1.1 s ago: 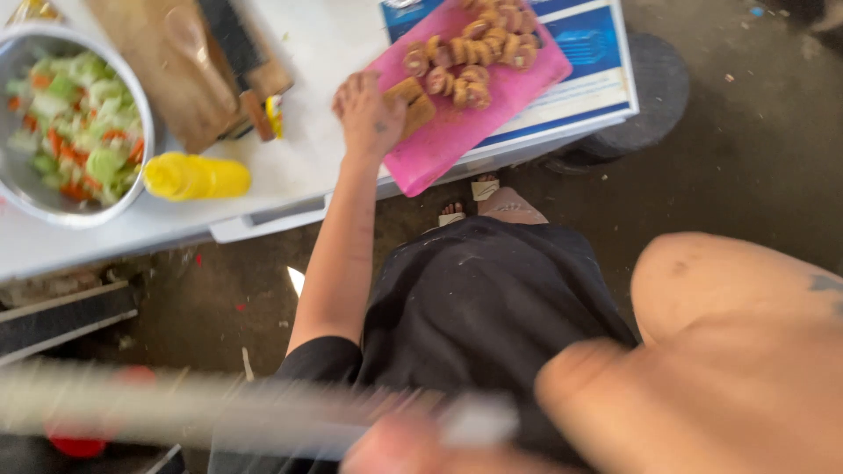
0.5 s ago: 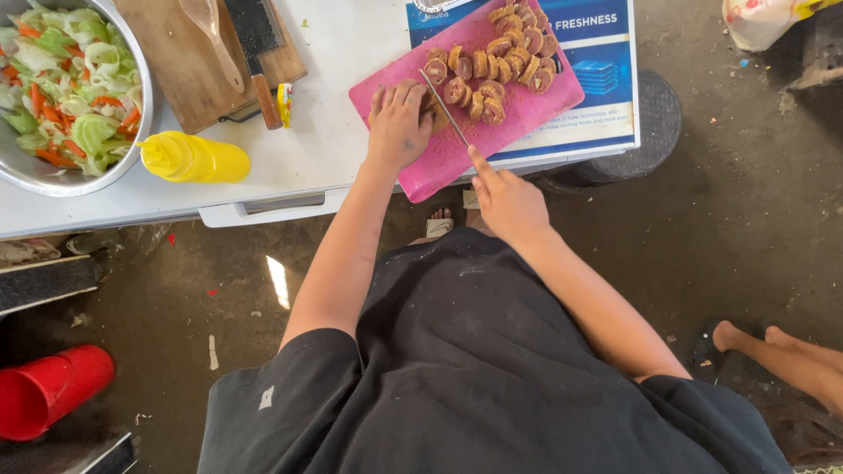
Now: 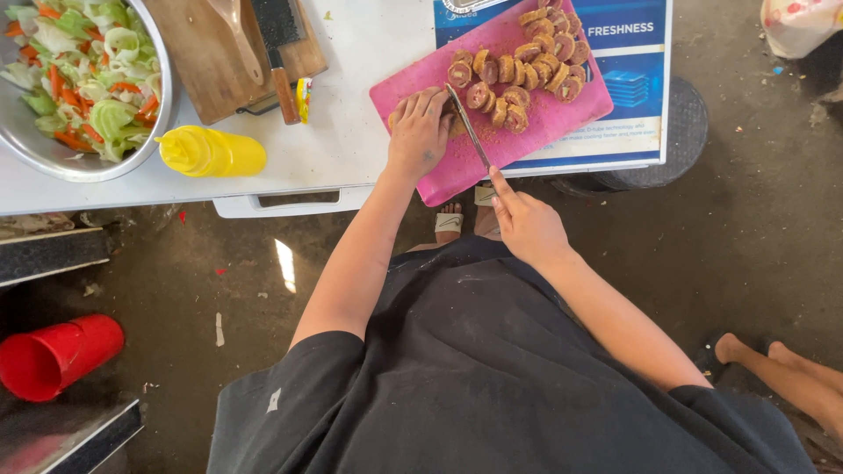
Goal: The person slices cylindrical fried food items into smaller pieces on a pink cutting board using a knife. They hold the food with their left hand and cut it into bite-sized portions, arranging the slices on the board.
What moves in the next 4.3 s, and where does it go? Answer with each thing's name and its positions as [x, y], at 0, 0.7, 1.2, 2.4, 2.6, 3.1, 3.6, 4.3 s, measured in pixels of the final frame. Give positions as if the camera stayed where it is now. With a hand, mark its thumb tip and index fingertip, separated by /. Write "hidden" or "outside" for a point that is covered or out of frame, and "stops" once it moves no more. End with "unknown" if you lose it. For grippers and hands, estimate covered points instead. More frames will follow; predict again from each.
kitchen knife: [473, 134] [453, 105] [465, 120] [454, 125] [453, 126] [453, 126] [461, 134] [445, 116]
left hand: [446, 115]/[448, 95] [451, 120]/[447, 99] [449, 127]/[449, 103] [441, 130]/[443, 107] [441, 132]/[444, 106] [444, 137]/[441, 107] [433, 134]/[437, 109] [434, 132]/[438, 111]
right hand: [494, 202]/[492, 164] [471, 169]/[466, 133] [483, 179]/[481, 146] [469, 177]/[470, 142] [469, 183]/[469, 148] [473, 174]/[470, 144] [480, 197]/[483, 162] [461, 178]/[462, 144]

